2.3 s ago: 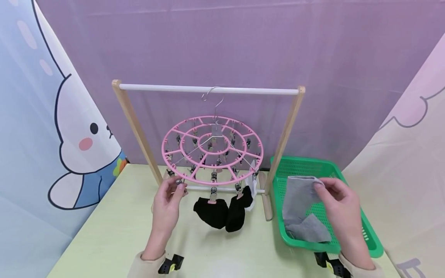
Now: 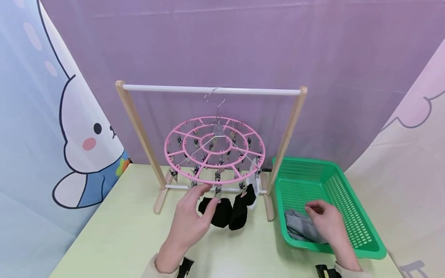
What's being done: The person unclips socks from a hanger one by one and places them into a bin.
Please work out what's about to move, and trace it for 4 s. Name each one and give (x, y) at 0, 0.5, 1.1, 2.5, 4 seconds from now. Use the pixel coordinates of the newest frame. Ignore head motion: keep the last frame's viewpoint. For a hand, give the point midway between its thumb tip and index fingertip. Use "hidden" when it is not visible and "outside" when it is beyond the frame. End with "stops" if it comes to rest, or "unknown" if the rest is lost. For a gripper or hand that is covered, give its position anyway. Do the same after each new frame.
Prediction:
black sock: (220, 213) (220, 213) (220, 213) (220, 213) (227, 230)
left hand: (214, 194) (224, 191) (224, 193) (224, 192) (226, 199)
right hand: (304, 206) (297, 203) (287, 199) (243, 209) (228, 223)

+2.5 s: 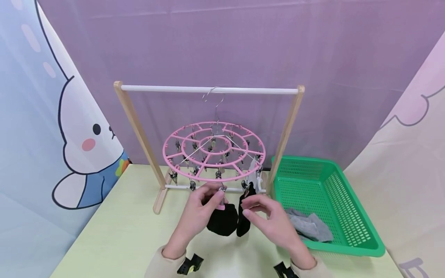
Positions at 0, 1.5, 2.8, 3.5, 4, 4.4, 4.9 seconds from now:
black sock: (222, 220) (224, 228) (241, 219) (266, 205) (286, 195) (298, 195) (299, 208)
left hand: (223, 192) (225, 198) (209, 193) (202, 188) (198, 186) (196, 186) (194, 186)
right hand: (242, 208) (227, 222) (248, 217) (275, 200) (297, 191) (307, 187) (307, 199)

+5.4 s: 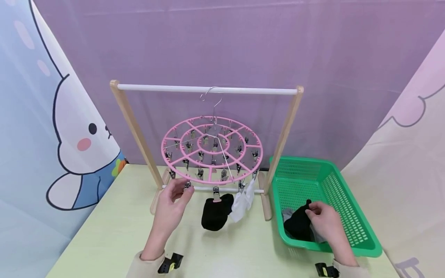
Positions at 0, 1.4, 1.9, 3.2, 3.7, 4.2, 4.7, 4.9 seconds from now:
black sock: (216, 213) (216, 213) (216, 213) (216, 213) (228, 228) (226, 228) (223, 230) (227, 231)
left hand: (190, 185) (226, 191) (229, 191) (228, 193) (229, 194) (230, 197) (227, 200) (225, 198)
right hand: (307, 209) (307, 207) (303, 200) (254, 201) (236, 210) (230, 216) (230, 219) (230, 222)

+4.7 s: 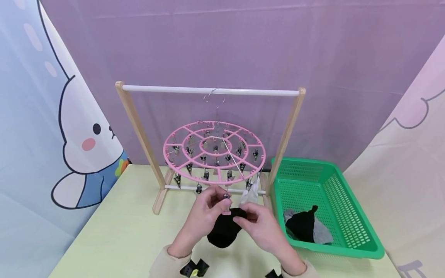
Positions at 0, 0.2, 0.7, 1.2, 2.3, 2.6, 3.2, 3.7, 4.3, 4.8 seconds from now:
black sock: (225, 229) (229, 231) (240, 231) (251, 225) (293, 204) (314, 203) (316, 208) (311, 221) stops
left hand: (229, 200) (227, 199) (219, 195) (211, 192) (201, 186) (200, 186) (199, 186) (199, 186) (195, 187) (205, 199)
right hand: (231, 219) (232, 223) (241, 220) (254, 212) (302, 187) (313, 182) (317, 196) (311, 197) (284, 196) (274, 201)

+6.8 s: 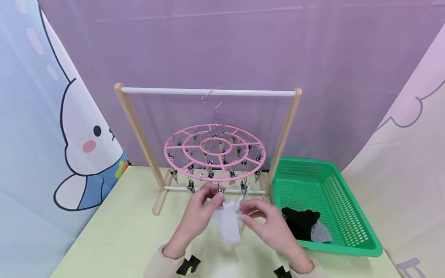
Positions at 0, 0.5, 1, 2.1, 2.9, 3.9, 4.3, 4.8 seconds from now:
white sock: (227, 222) (230, 226) (229, 227) (240, 224) (272, 209) (294, 203) (295, 209) (295, 221)
left hand: (223, 194) (226, 197) (226, 198) (218, 194) (210, 189) (200, 186) (196, 185) (190, 187)
right hand: (238, 212) (228, 216) (228, 217) (243, 223) (278, 204) (307, 198) (312, 205) (317, 213)

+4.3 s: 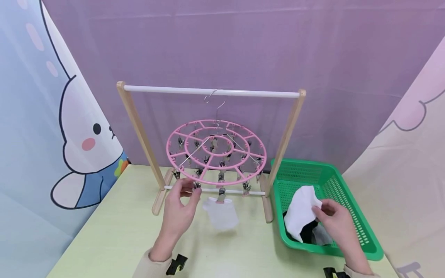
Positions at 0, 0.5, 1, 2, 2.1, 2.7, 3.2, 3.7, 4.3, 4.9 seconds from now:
white sock: (300, 212) (300, 224) (309, 222) stops
white sock: (222, 215) (222, 215) (222, 215) (222, 215) (222, 215) (222, 215) (231, 227) (231, 229) (238, 229) (261, 221)
left hand: (197, 186) (191, 187) (212, 196) (229, 192) (229, 192) (230, 195) (230, 196) (229, 200) (226, 193) (221, 192)
right hand: (313, 207) (317, 215) (310, 209) (273, 210) (269, 210) (243, 209) (232, 221) (234, 224) (244, 228) (268, 222)

